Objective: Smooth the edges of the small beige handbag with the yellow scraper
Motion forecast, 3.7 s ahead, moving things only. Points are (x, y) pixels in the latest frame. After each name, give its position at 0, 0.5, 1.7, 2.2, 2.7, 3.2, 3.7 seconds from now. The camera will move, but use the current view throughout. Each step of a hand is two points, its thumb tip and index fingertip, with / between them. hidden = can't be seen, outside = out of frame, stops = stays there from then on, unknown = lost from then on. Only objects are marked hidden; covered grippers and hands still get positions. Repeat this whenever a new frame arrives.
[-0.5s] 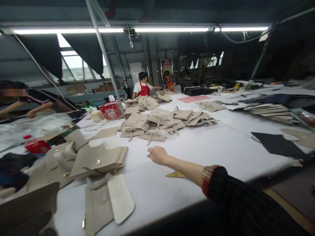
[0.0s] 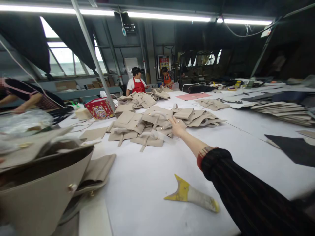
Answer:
bunch of beige handbag bodies: hidden (29, 187) hidden outside outside stops
beige handbag body with handle: (160, 119) (171, 125) hidden hidden (214, 157) (195, 196) (195, 196)
flat beige handbag panel with clasp: (67, 227) (67, 227) (67, 227) (67, 227) (67, 227) outside (154, 227)
off-white rounded base plate: (94, 215) (94, 215) (94, 215) (94, 215) (94, 215) (128, 216) (163, 217)
right hand: (174, 129)/(171, 120) (183, 118)/(183, 120) unknown

